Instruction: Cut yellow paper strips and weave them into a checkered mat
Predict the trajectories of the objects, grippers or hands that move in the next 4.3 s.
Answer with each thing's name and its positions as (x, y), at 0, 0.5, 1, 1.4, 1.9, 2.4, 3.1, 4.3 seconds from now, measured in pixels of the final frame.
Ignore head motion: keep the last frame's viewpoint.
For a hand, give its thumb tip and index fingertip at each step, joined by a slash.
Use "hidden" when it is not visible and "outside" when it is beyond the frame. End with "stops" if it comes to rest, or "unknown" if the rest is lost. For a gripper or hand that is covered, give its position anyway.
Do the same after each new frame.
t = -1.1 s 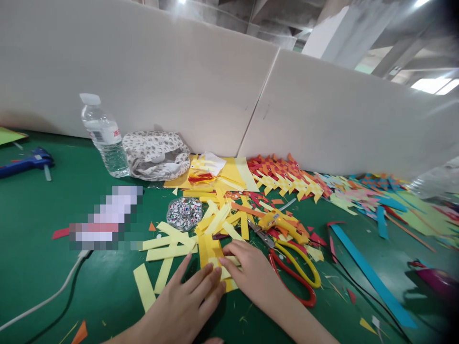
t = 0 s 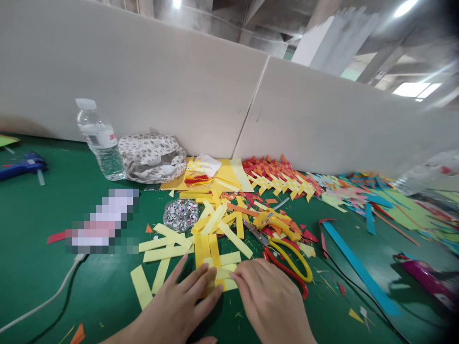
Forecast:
yellow hot glue gun: (273, 223) (273, 223) (273, 223) (273, 223) (273, 221) (278, 216) (243, 237) (244, 236)
pale yellow paper strip: (225, 272) (222, 272) (223, 271) (215, 271) (224, 270) stops
left hand: (214, 341)/(225, 291) (215, 342)/(226, 291) (213, 343)/(226, 289) (216, 340)/(227, 284) (215, 338)/(224, 276) (215, 341)/(224, 278) stops
right hand: (240, 271)/(237, 282) (236, 266)/(228, 261) (234, 267)/(234, 275) (222, 281)/(217, 282) (274, 226)/(279, 214) (281, 224)/(292, 212) (256, 247)/(256, 235) (260, 246)/(262, 245)

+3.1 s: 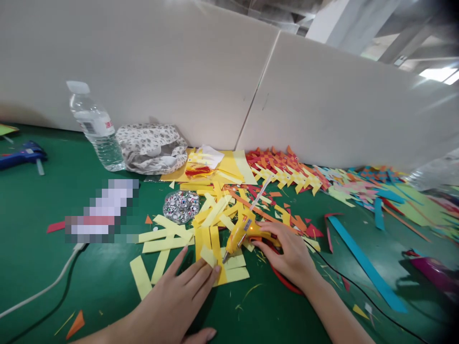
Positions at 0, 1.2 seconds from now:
right hand: (259, 241)/(259, 228) (263, 239)/(266, 239)

